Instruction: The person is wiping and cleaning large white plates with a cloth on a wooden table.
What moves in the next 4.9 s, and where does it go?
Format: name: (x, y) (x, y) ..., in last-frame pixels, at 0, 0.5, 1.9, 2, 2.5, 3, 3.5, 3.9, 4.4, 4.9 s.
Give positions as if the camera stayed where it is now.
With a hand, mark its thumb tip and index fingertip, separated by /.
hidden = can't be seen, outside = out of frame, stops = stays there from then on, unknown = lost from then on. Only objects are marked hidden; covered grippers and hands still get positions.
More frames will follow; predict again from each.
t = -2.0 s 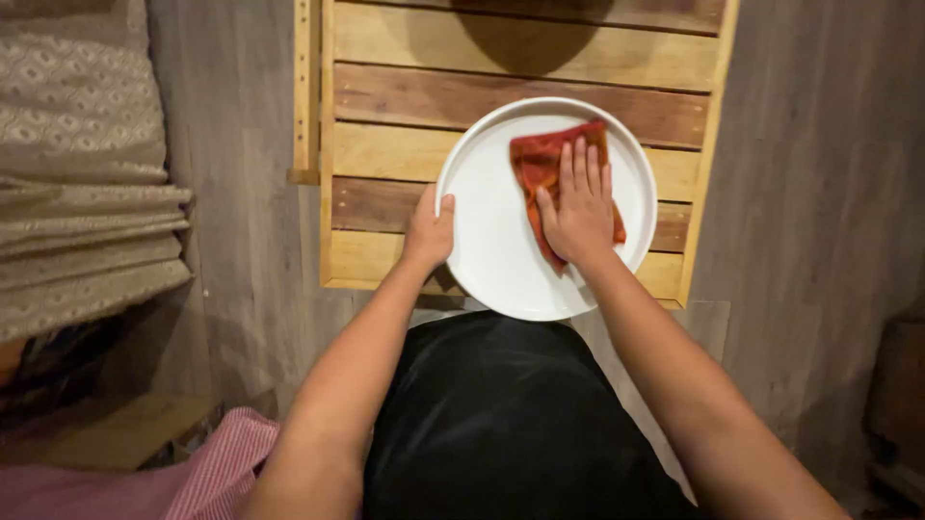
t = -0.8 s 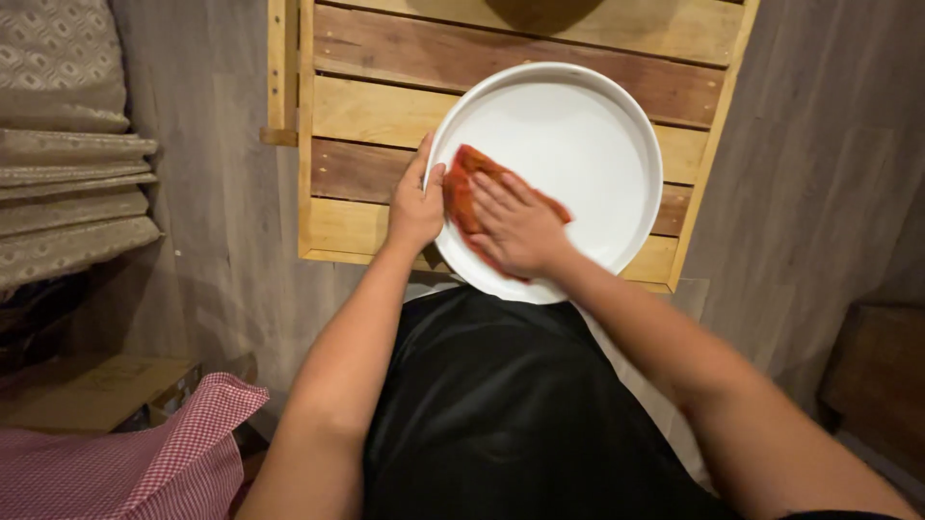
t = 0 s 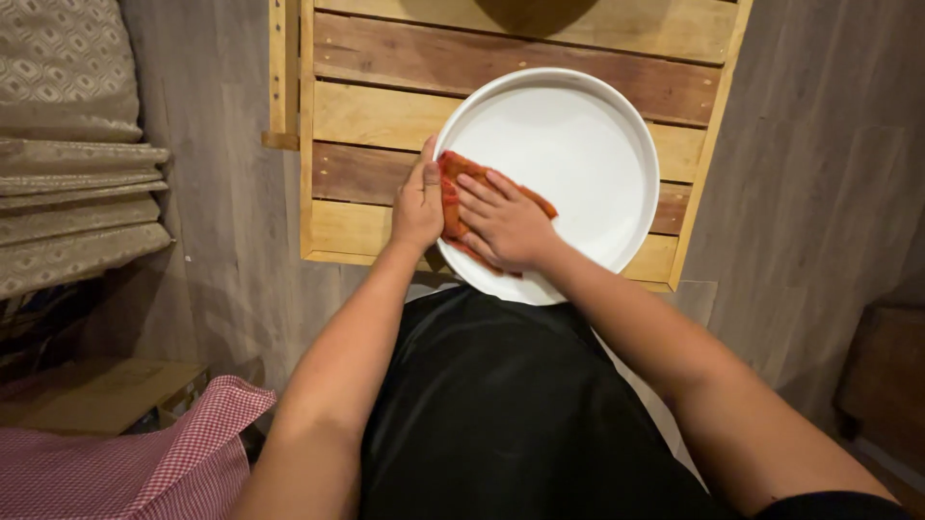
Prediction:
large white plate: (545, 186) (547, 184) (558, 177) (554, 173) (558, 186) (559, 205) (549, 187) (559, 163) stops
orange-red cloth: (486, 209) (590, 135) (516, 142) (489, 162) (498, 230) (498, 247) (496, 231) (542, 145) (501, 180) (630, 166)
left hand: (433, 163)/(434, 137) (438, 166)/(434, 139) (436, 155)/(442, 130) (442, 142)/(443, 123) (443, 130)/(454, 122) (442, 145)/(459, 148) (438, 143)/(436, 130) (447, 141)/(440, 121) (452, 132)/(444, 112) (454, 129)/(442, 103)
right hand: (464, 238)/(459, 202) (562, 146)/(577, 108) (477, 154)/(506, 117) (461, 181)/(475, 153) (486, 237)/(474, 216) (499, 255)/(481, 239) (472, 255)/(463, 224) (523, 165)/(527, 118) (466, 218)/(468, 184) (612, 195)/(628, 152)

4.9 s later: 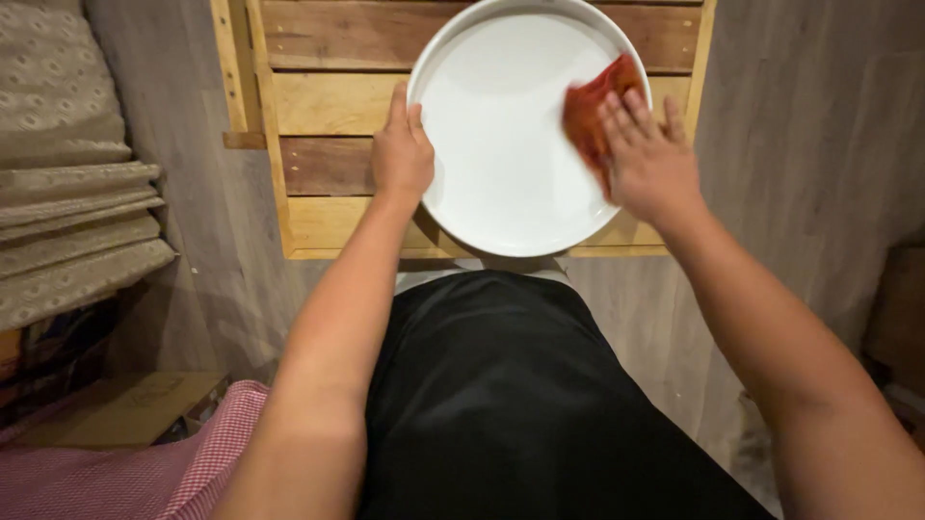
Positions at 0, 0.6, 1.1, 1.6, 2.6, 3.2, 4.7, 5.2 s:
large white plate: (529, 127) (526, 134) (527, 139) (528, 156) (524, 156) (524, 142) (439, 148) (595, 126)
orange-red cloth: (607, 124) (475, 185) (556, 229) (496, 229) (582, 55) (632, 177) (562, 158) (687, 29)
left hand: (418, 107)/(403, 81) (410, 117)/(396, 96) (417, 109)/(405, 90) (424, 111)/(412, 91) (419, 124)/(408, 104) (408, 137)/(398, 124) (328, 129)/(338, 143) (449, 125)/(447, 101)
right hand: (591, 157)/(604, 109) (450, 229)/(454, 173) (558, 264)/(538, 253) (503, 265)/(471, 230) (592, 89)/(599, 47) (624, 183)/(622, 177) (553, 163)/(550, 165) (712, 86)/(707, 44)

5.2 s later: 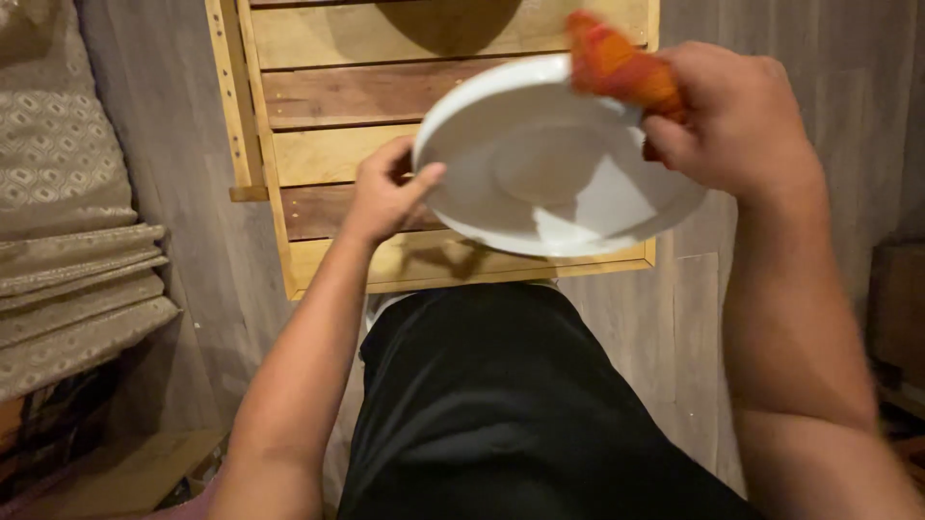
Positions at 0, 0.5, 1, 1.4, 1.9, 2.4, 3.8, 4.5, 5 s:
large white plate: (561, 156) (550, 211) (495, 193) (481, 165) (525, 193) (526, 195) (525, 177) stops
orange-red cloth: (624, 72) (541, 129) (606, 189) (598, 190) (659, 211) (645, 227) (595, 197) (588, 131) (517, 126)
left hand: (435, 165)/(432, 146) (472, 176)/(483, 161) (416, 156)/(415, 167) (373, 150)/(382, 155) (377, 161)/(416, 157) (415, 169)/(428, 138) (436, 187)/(410, 163) (475, 269)/(439, 158) (480, 266)/(436, 157)
right hand: (652, 116)/(642, 83) (581, 155)/(571, 114) (596, 200)/(596, 194) (584, 202)/(582, 197) (625, 203)/(667, 193) (624, 222)/(644, 198) (585, 202)/(611, 164) (576, 106)/(585, 80) (502, 125)/(490, 106)

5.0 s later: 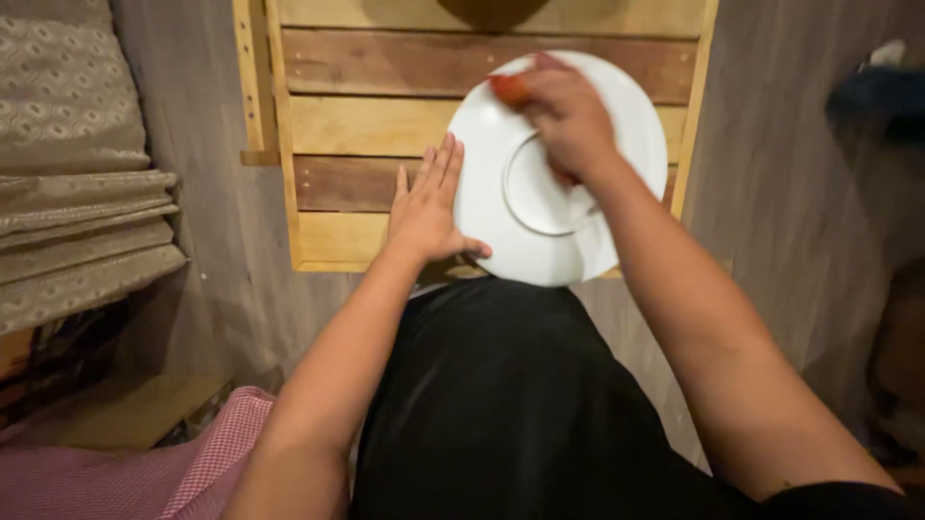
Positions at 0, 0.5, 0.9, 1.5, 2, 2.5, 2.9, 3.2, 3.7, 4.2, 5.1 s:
orange-red cloth: (546, 113) (657, 158) (573, 126) (588, 133) (626, 212) (494, 235) (536, 207) (568, 177) (581, 225) (540, 165) (499, 177)
left hand: (489, 257)/(456, 137) (485, 256)/(457, 137) (486, 260)/(459, 143) (483, 263)/(453, 142) (483, 258)/(450, 138) (453, 235)/(453, 142) (462, 253)/(449, 139) (460, 254)/(450, 141) (472, 256)/(453, 141) (473, 257)/(452, 141) (469, 245)/(404, 143)
right hand: (531, 109)/(520, 87) (656, 151)/(653, 116) (555, 113)/(540, 95) (582, 118)/(578, 86) (627, 206)/(662, 170) (473, 248)/(476, 209) (548, 202)/(568, 166) (568, 149)/(597, 114) (582, 218)/(558, 207) (490, 187)/(468, 170) (465, 208)/(435, 201)

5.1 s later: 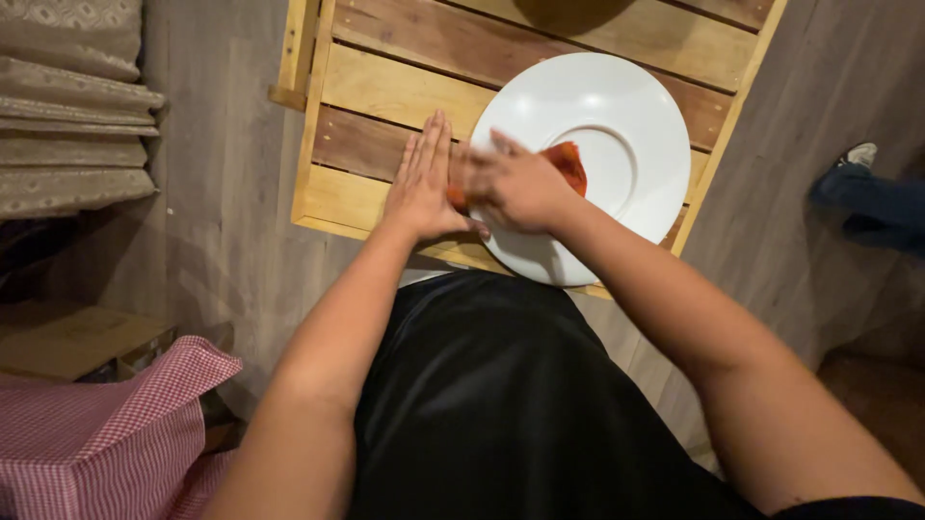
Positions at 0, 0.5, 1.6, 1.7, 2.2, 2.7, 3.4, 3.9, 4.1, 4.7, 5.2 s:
large white plate: (578, 169) (584, 169) (586, 167) (585, 168) (587, 162) (586, 161) (586, 159) (591, 164) (595, 170) (600, 175) (598, 178)
orange-red cloth: (529, 176) (581, 105) (568, 226) (535, 210) (528, 223) (520, 233) (484, 206) (497, 132) (526, 216) (535, 180) (556, 131)
left hand: (481, 237)/(442, 120) (491, 235)/(478, 140) (483, 200)/(505, 131) (482, 176)/(503, 134) (484, 170)/(507, 140) (484, 172)/(506, 138) (481, 173)/(489, 156) (508, 213)/(511, 189) (500, 286)/(514, 268) (543, 245)/(560, 204) (554, 183)/(585, 134)
right hand: (487, 200)/(460, 185) (571, 82)/(558, 62) (512, 238)/(560, 209) (479, 228)/(504, 198) (462, 244)/(461, 207) (521, 252)/(550, 248) (520, 209)/(535, 191) (584, 230)/(661, 175) (591, 240)/(662, 180) stops

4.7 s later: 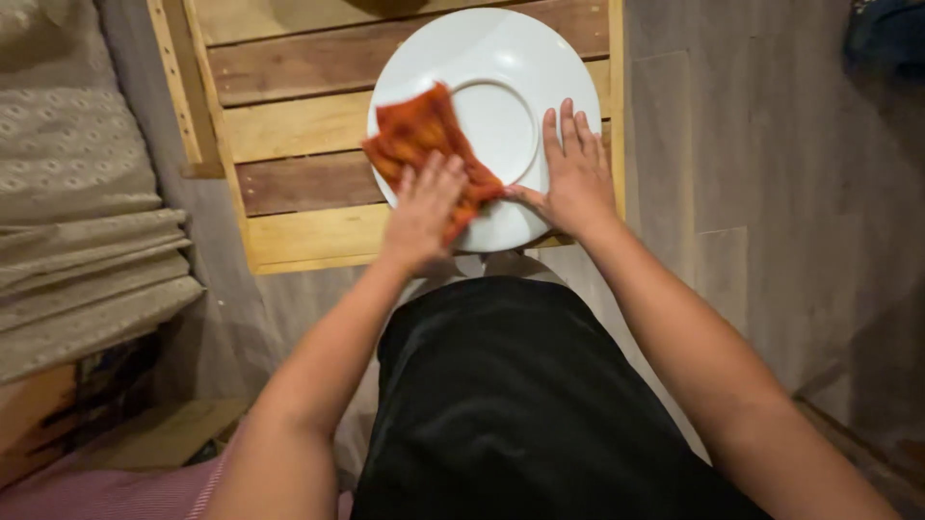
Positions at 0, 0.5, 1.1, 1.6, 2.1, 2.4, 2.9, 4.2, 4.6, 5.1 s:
orange-red cloth: (428, 159) (426, 106) (449, 206) (439, 205) (445, 212) (452, 200) (459, 209) (532, 69) (500, 59) (525, 196)
left hand: (466, 217)/(460, 171) (451, 155)/(452, 97) (426, 266)/(465, 245) (426, 291)/(461, 240) (412, 190)/(408, 179) (433, 154)/(424, 139) (443, 168)/(434, 153) (447, 140)/(421, 90) (431, 136)/(417, 88) (435, 140)/(417, 94)
right hand: (507, 194)/(553, 110) (501, 201)/(553, 113) (503, 196)/(548, 111) (464, 194)/(461, 170) (452, 208)/(464, 182) (480, 180)/(502, 166) (489, 184)/(516, 169) (507, 76)/(525, 23) (489, 70)/(489, 22) (508, 219)/(523, 177)

